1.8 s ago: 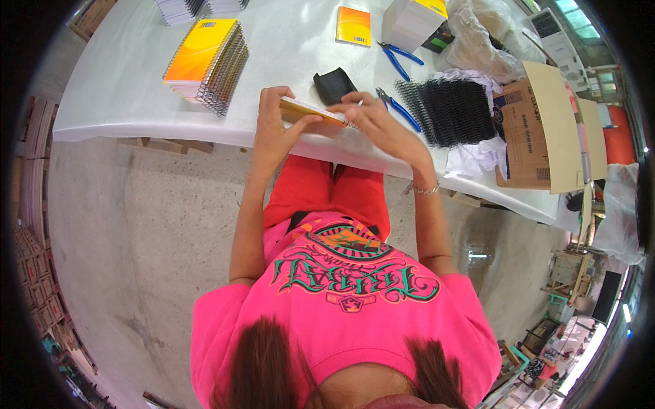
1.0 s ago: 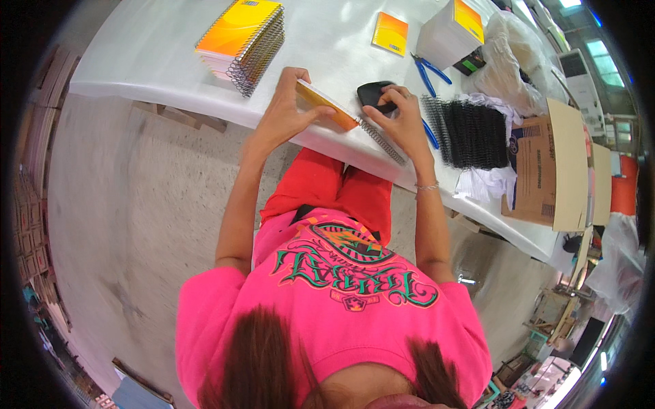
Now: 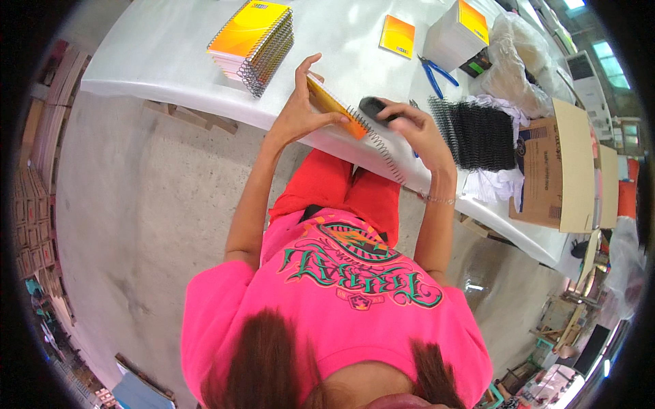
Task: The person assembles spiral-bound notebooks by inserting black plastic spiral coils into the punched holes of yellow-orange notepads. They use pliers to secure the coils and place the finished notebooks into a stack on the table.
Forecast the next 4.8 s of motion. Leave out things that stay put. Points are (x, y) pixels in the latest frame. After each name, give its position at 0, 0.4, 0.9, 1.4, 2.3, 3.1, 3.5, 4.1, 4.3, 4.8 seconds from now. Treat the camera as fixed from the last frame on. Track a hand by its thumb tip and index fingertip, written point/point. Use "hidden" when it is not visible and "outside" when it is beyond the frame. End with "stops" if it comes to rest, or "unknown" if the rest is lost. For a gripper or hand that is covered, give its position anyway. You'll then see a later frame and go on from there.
yellow-orange notepad: (336, 107) (338, 108) (349, 112) (349, 113) (362, 112) (369, 109) (373, 109) (366, 108) stops
black rounded pad: (377, 110) (376, 108) (375, 103) (362, 98) (380, 77) stops
blue-handled pliers: (417, 123) (417, 123) (417, 123) (417, 123) (419, 119) (409, 130) (384, 123) (382, 123) (379, 124) (371, 124)
black spiral coil: (378, 143) (380, 138) (378, 133) (371, 129) (369, 104) (374, 90) (384, 96) (358, 97) (376, 100) (372, 100)
left hand: (348, 123)/(318, 58) (348, 124)/(322, 60) (346, 114)/(337, 74) (340, 104)/(340, 82) (347, 106)/(342, 89) (350, 101)/(345, 93) (354, 103)/(349, 98) (348, 114)/(345, 101) stops
right hand: (387, 124)/(380, 118) (386, 123)/(382, 118) (386, 110)/(380, 109) (372, 102)/(370, 105) (403, 122)/(424, 105) (381, 148)/(413, 126) (356, 136)/(387, 115) (356, 134)/(383, 115) (354, 135)/(383, 116) (343, 143)/(375, 118)

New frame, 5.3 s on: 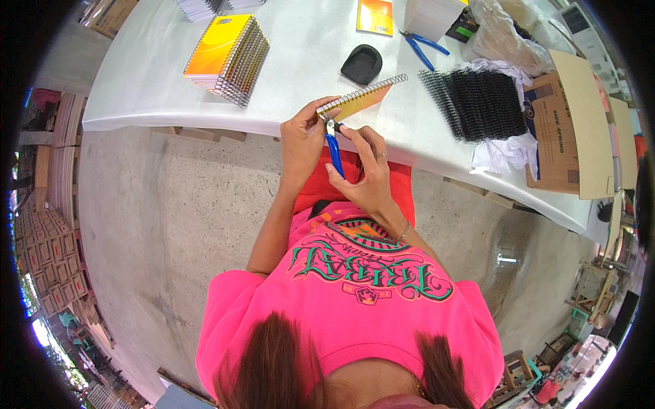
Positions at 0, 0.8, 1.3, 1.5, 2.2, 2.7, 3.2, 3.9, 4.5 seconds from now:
yellow-orange notepad: (356, 102) (354, 101) (321, 100) (252, 56) (220, 43) stops
yellow-orange notepad: outside outside outside outside outside outside outside (345, 86) (330, 105)
blue-handled pliers: (334, 144) (331, 142) (379, 115) (406, 94) stops
black spiral coil: (362, 93) (358, 89) (314, 82) (230, 44) (200, 42) hidden hidden hidden hidden
left hand: (330, 111)/(335, 98) (327, 112)/(327, 100) (295, 110)/(291, 101) (222, 76)/(211, 67) (195, 57)/(194, 59) (190, 58)/(182, 57) (253, 50)/(241, 39) (318, 83)/(323, 68) (363, 112)/(338, 97)
right hand: (332, 168)/(345, 130) (333, 166)/(340, 132) (377, 136)/(381, 105) (402, 106)/(412, 85) (418, 83)/(427, 66) outside/(484, 1) (465, 0)/(472, 5) (509, 115)/(518, 111) (509, 119)/(513, 117)

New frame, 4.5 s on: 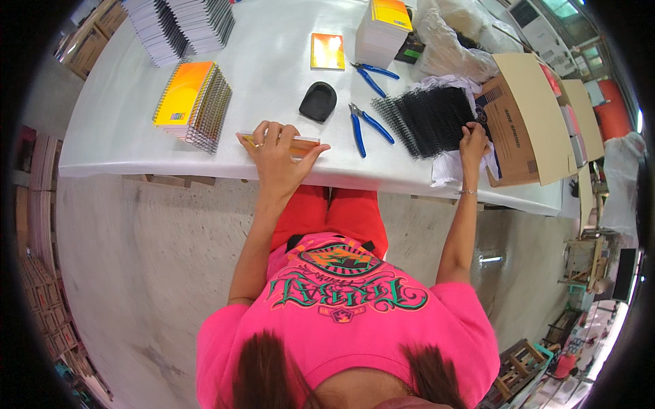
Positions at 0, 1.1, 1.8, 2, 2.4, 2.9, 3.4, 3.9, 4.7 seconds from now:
black rounded pad: (317, 101) (317, 101) (317, 101) (317, 101) (317, 101) (317, 101) (317, 104) (327, 129) (319, 139)
black spiral coil: hidden (478, 133) (339, 138) (333, 138) (345, 144) (361, 143) (343, 154) (350, 159) (332, 163)
left hand: (321, 147)/(297, 137) (314, 144)/(298, 135) (316, 146)/(299, 135) (315, 147)/(299, 137) (315, 148)/(299, 136) (302, 135)/(277, 111) (303, 149)/(270, 127) (306, 152)/(272, 126) (307, 157)/(259, 108)
right hand: (463, 127)/(467, 124) (485, 138)/(490, 131) (332, 142)/(331, 132) (326, 146)/(325, 134) (326, 148)/(323, 137) (321, 134)/(321, 134) (324, 124)/(325, 108) (335, 150)/(331, 140) (337, 153)/(331, 145)

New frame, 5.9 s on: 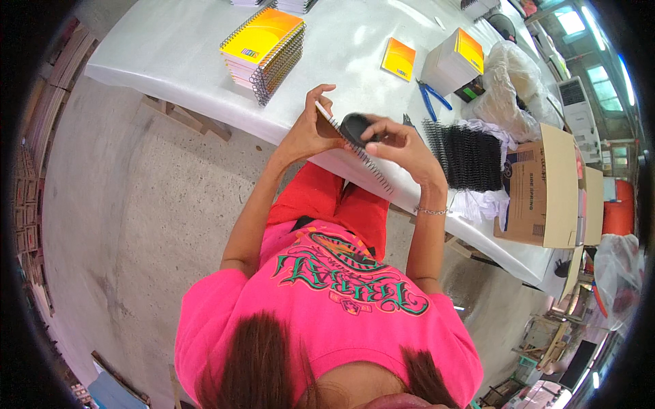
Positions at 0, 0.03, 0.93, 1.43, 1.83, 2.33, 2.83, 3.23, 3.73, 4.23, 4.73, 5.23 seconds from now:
yellow-orange notepad: (336, 125) (336, 123) (340, 127) (366, 122) (369, 124) (367, 126) (370, 126) (371, 125) (365, 126) (274, 6) (257, 30) (262, 40)
black rounded pad: (358, 130) (359, 125) (354, 110) (368, 103) stops
blue-handled pliers: (408, 124) (408, 124) (408, 124) (408, 124) (430, 137) (396, 144) (354, 150) (347, 150) (358, 158) (407, 132) stops
black spiral coil: (365, 157) (367, 154) (358, 146) (371, 116) (375, 115) (375, 117) (375, 117) (375, 115) (367, 110) outside (270, 31) hidden
left hand: (349, 151)/(331, 88) (349, 151)/(331, 88) (352, 150)/(335, 87) (354, 118)/(337, 88) (349, 110)/(343, 104) (346, 119)/(336, 113) (343, 121)/(346, 112) (338, 119)/(344, 113) (334, 122)/(335, 112) (225, 3)/outside outside/(295, 8) (299, 18)/(307, 24)
right hand: (369, 149)/(365, 139) (368, 150)/(363, 140) (356, 130)/(359, 118) (402, 115)/(415, 101) (412, 143)/(434, 131) (367, 155)/(395, 130) (336, 168)/(357, 137) (334, 168)/(350, 136) (355, 164)/(350, 140) (395, 139)/(406, 122) stops

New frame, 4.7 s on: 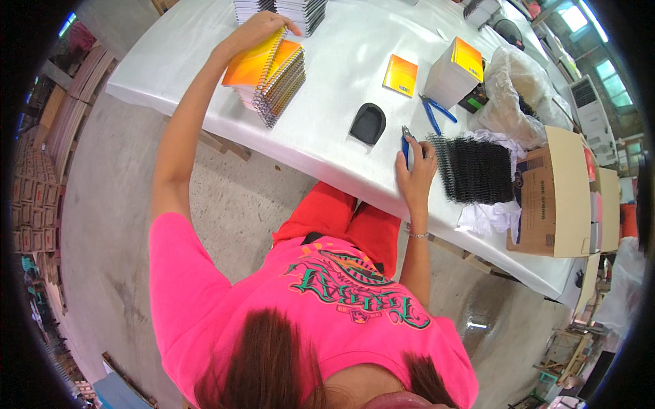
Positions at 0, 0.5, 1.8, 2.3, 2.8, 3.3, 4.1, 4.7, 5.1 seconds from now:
black rounded pad: (367, 124) (367, 124) (367, 124) (367, 124) (364, 118) (384, 101) (389, 102) (391, 102) (397, 102)
blue-handled pliers: (407, 146) (406, 146) (423, 147) (442, 148) (443, 148) (440, 149) (415, 133) stops
left hand: (282, 24)/(294, 33) (298, 43)/(307, 48) (285, 87)/(271, 31) (305, 86)/(310, 31) (363, 145)/(359, 109) (387, 121)/(379, 84) (395, 124)/(385, 79) (397, 125)/(387, 80) (401, 114)/(396, 80)
right hand: (400, 156)/(409, 138) (400, 156)/(409, 139) (396, 157)/(407, 140) (390, 156)/(403, 140) (387, 157)/(401, 140) (389, 154)/(402, 140) (487, 76)/(484, 82) (473, 63)/(472, 70) (478, 67)/(481, 68)

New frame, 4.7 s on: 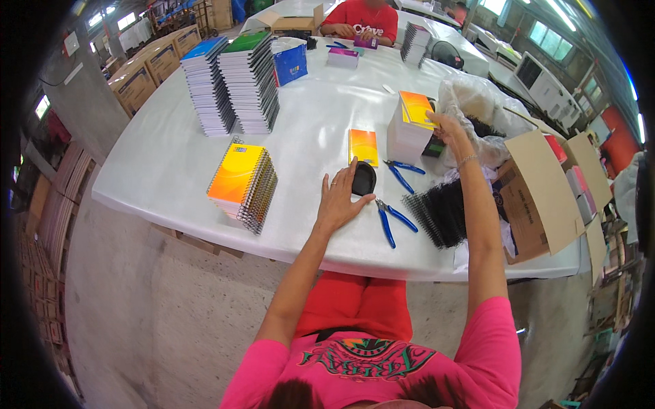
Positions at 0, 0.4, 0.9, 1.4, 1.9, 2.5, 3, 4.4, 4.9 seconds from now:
yellow-orange notepad: (418, 107) (424, 106) (382, 185) (360, 204) (342, 204) stops
left hand: (372, 197)/(352, 158) (373, 186)/(360, 154) (355, 186)/(353, 163) (341, 204)/(347, 193) (332, 211)/(343, 196) (370, 210)/(347, 203) stops
right hand: (424, 109)/(425, 115) (430, 110)/(433, 109) (378, 201)/(388, 184) (383, 231)/(389, 219) (488, 225)/(489, 221) (493, 221)/(497, 214) (490, 213)/(494, 207) (497, 210)/(499, 205) (501, 202)/(498, 196)

